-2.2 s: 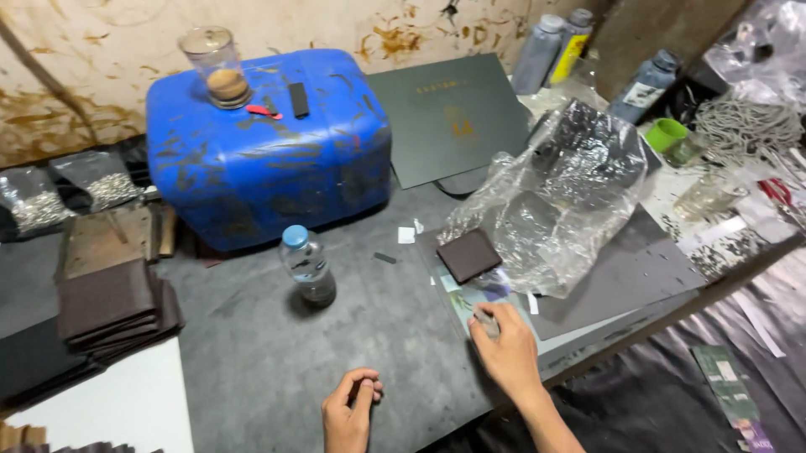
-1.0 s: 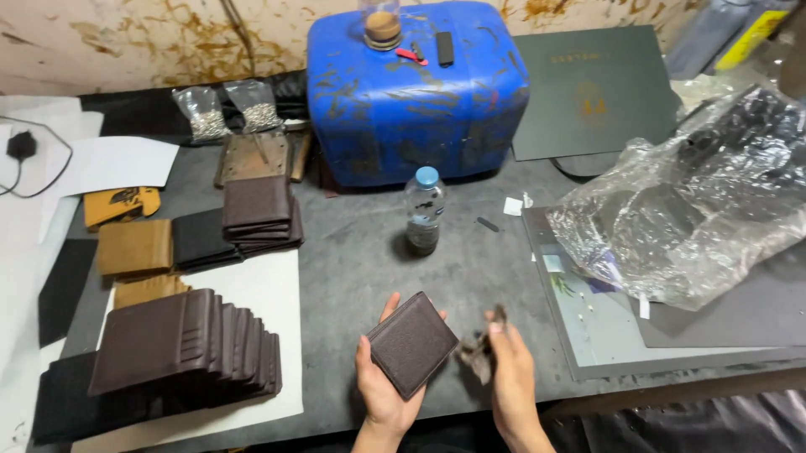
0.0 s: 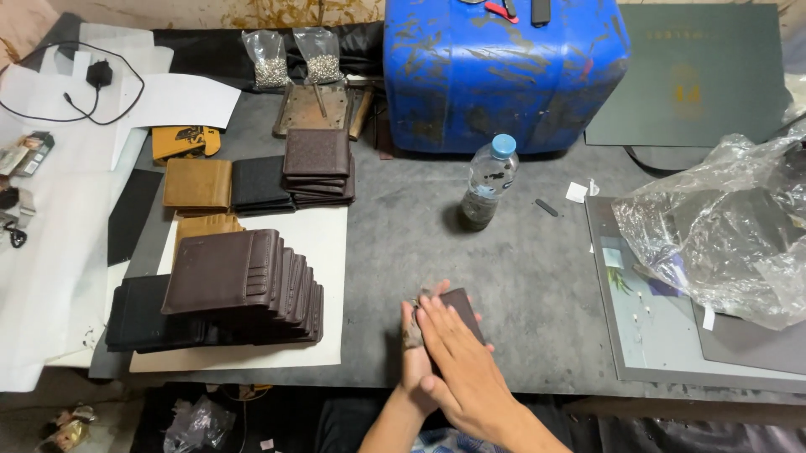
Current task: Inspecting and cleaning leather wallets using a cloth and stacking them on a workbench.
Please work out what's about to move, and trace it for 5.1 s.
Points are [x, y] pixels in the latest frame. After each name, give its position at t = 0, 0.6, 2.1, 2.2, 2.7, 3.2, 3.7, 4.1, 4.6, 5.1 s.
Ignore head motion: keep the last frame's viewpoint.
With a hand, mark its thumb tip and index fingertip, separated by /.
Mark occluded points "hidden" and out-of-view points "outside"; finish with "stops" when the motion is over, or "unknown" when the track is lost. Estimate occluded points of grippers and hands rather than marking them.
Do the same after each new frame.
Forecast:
dark brown leather bifold wallet: [453, 322] [446, 321] [457, 315] [439, 327] [426, 338] [412, 338] [420, 339] [406, 328] [454, 334] [451, 339]
small gray-brown cleaning cloth: [414, 325] [423, 329] [493, 320] [454, 343] [399, 377] [413, 332] [435, 328] [394, 377] [483, 301] [477, 290]
left hand: [398, 300]/[442, 280] [403, 300]/[452, 280] [436, 306]/[422, 278] [411, 297]/[437, 282] [405, 304]/[427, 267] [394, 302]/[412, 268] [402, 312]/[421, 273] [388, 295]/[396, 284] [427, 300]/[432, 312] [437, 313]/[461, 297]
right hand: [420, 386]/[414, 316] [416, 411]/[426, 326] [477, 330]/[477, 310] [454, 359]/[454, 327] [408, 422]/[407, 348] [415, 368]/[411, 317] [431, 363]/[436, 313] [416, 418]/[390, 384] [492, 331]/[477, 311] [479, 337]/[485, 300]

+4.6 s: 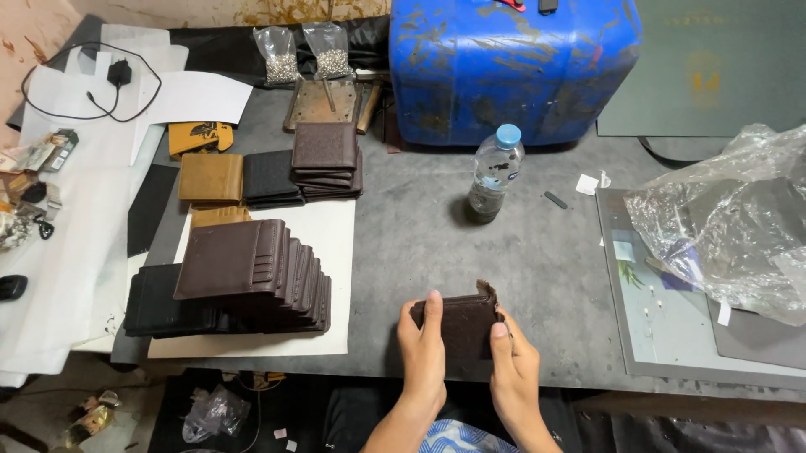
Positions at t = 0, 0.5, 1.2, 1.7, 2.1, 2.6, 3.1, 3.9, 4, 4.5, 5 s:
dark brown leather bifold wallet: [458, 327] [456, 332] [440, 322] [468, 322] [471, 345] [477, 300] [464, 307] [450, 309] [435, 311] [434, 309] [425, 309]
small gray-brown cleaning cloth: [487, 294] [481, 283] [465, 281] [506, 301] [501, 309] [476, 346] [484, 351] [497, 360] [484, 363] [455, 275] [447, 286]
left hand: [431, 293]/[436, 306] [440, 305]/[465, 290] [421, 304]/[430, 282] [402, 295]/[454, 285] [438, 302]/[460, 301] [437, 308]/[435, 294] [480, 334]/[444, 282] [406, 323]/[408, 331] [391, 309]/[401, 287] [407, 313]/[415, 274] [383, 311]/[409, 271]
right hand: [496, 324]/[482, 304] [483, 330]/[489, 293] [476, 309]/[470, 285] [500, 308]/[488, 291] [519, 302]/[479, 298] [519, 314]/[493, 305] [495, 326]/[477, 320] [530, 317]/[506, 315] [515, 322]/[491, 320] [455, 322]/[459, 281] [418, 364]/[419, 317]

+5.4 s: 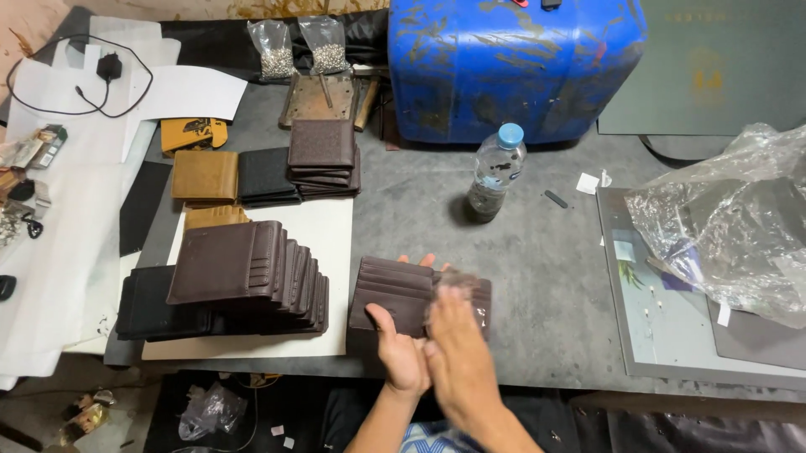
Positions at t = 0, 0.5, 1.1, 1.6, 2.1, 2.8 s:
dark brown leather bifold wallet: [422, 299] [427, 331] [433, 358] [450, 369] [419, 317] [471, 311]
small gray-brown cleaning cloth: [455, 284] [483, 310] [441, 326] [440, 296] [521, 369] [495, 379]
left hand: [366, 309]/[401, 262] [386, 291]/[389, 288] [409, 290]/[419, 286] [389, 295]/[418, 285] [367, 275]/[353, 276] [413, 314]/[412, 272]
right hand: [441, 338]/[447, 296] [507, 316]/[485, 324] [453, 370]/[437, 334] [439, 343]/[424, 310] [530, 332]/[506, 353] [500, 321]/[499, 344]

